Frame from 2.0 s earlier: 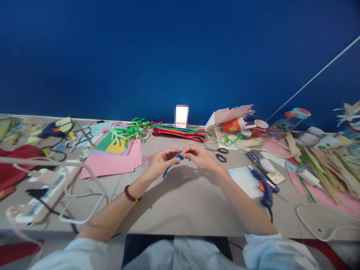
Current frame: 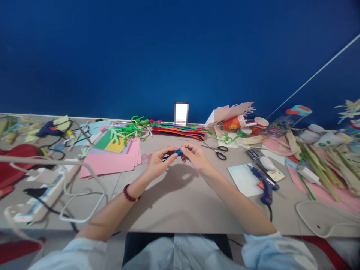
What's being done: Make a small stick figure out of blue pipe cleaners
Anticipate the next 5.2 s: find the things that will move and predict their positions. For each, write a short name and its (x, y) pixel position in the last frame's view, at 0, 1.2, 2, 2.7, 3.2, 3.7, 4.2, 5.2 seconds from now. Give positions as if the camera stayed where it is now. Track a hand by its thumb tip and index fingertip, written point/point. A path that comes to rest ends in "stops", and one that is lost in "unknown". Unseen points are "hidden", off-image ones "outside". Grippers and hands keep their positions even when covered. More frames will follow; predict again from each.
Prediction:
blue pipe cleaner figure: (177, 152) (180, 158) stops
left hand: (176, 156)/(177, 152) (178, 161)/(178, 160) (175, 162)/(178, 160) (176, 164)/(178, 163) (177, 165)/(179, 164) (175, 165)/(178, 164) (175, 165)/(178, 164) (176, 162)/(178, 161)
right hand: (181, 147)/(183, 151) (181, 154)/(182, 156) (180, 155)/(181, 157) (182, 158)/(180, 159) (181, 155)/(182, 155) (182, 157)/(182, 158) stops

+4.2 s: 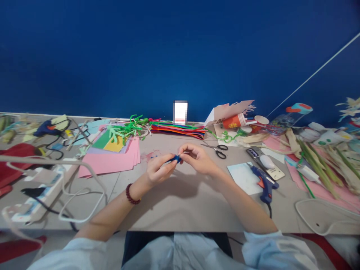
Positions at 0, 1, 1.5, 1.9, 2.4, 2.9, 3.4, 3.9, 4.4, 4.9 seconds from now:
blue pipe cleaner figure: (176, 158) (176, 156) (176, 155) (175, 151) (173, 151) (172, 155) (176, 156) stops
left hand: (174, 164)/(177, 163) (175, 161)/(177, 160) (175, 159)/(176, 158) (172, 156)/(172, 152) (172, 154)/(171, 151) (172, 150)/(170, 149) (176, 152)/(176, 147) (175, 152)/(173, 147) stops
right hand: (179, 156)/(180, 156) (181, 154)/(178, 156) (179, 154)/(180, 153) (180, 153)/(177, 149) (178, 153)/(175, 151) (177, 152)/(178, 149) (180, 147)/(181, 148) (178, 152)/(177, 151) (180, 152)/(175, 152) (181, 150)/(178, 153)

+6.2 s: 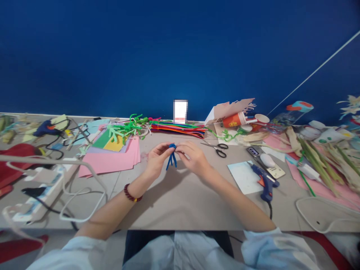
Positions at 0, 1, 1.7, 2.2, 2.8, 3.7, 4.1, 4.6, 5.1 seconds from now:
left hand: (174, 149)/(170, 144) (175, 151)/(172, 146) (177, 153)/(175, 149) (178, 153)/(176, 149) (177, 154)/(176, 149) (179, 156)/(177, 153) (181, 157)/(178, 156) (178, 154)/(174, 151) (179, 153)/(176, 150)
right hand: (180, 153)/(175, 153) (179, 150)/(179, 151) (179, 149)/(180, 151) (181, 150)/(179, 152) (178, 149)/(181, 148) (178, 148)/(180, 148) (180, 149)/(179, 151) (179, 152)/(175, 147) (181, 150)/(177, 149)

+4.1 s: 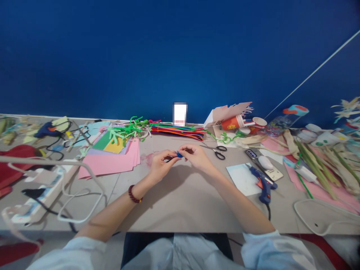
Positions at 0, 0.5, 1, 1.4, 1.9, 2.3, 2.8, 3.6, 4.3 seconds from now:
left hand: (180, 159)/(177, 158) (177, 156)/(173, 153) (178, 155)/(175, 152) (179, 157)/(176, 154) (176, 157)/(178, 154) (174, 157)/(177, 155) (175, 154)/(174, 150) (173, 151)/(172, 148) (173, 156)/(175, 153)
right hand: (179, 151)/(179, 153) (178, 154)/(175, 149) (180, 152)/(177, 151) (183, 153)/(180, 151) (179, 153)/(178, 148) (179, 152)/(177, 148) (180, 152)/(176, 145) (178, 151)/(178, 147) (177, 152)/(178, 152)

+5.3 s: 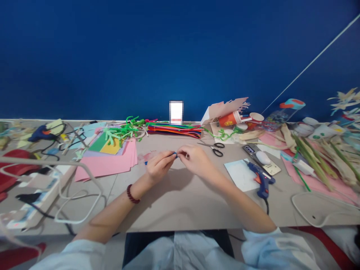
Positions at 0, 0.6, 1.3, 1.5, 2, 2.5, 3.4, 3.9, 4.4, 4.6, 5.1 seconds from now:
blue pipe cleaner figure: (175, 154) (169, 153) (171, 152) (169, 153) (169, 152) (172, 148) stops
left hand: (172, 160)/(176, 158) (170, 156)/(170, 152) (172, 155)/(170, 152) (171, 152)/(170, 148) (168, 150)/(167, 146) (168, 149)/(168, 144) (168, 150)/(168, 144) (167, 151)/(169, 149) stops
right hand: (180, 155)/(177, 158) (174, 152)/(174, 154) (173, 151)/(175, 150) (174, 149)/(175, 149) (170, 155)/(174, 147) (173, 151)/(173, 147) stops

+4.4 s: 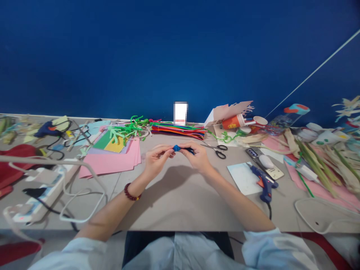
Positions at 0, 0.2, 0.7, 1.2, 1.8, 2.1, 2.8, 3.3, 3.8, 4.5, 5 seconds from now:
blue pipe cleaner figure: (178, 149) (178, 148) (178, 148) (178, 149) (177, 148) (176, 150) (176, 150) (175, 150) (176, 148) (175, 152) (174, 157)
right hand: (180, 149)/(178, 148) (180, 150)/(178, 148) (180, 150)/(178, 149) (181, 150)/(178, 149) (180, 151)/(179, 148) (181, 151)/(178, 152) (181, 152)/(179, 153) (182, 151)/(179, 154) (182, 152)/(180, 153) (173, 154)/(179, 154) (183, 144)/(181, 144)

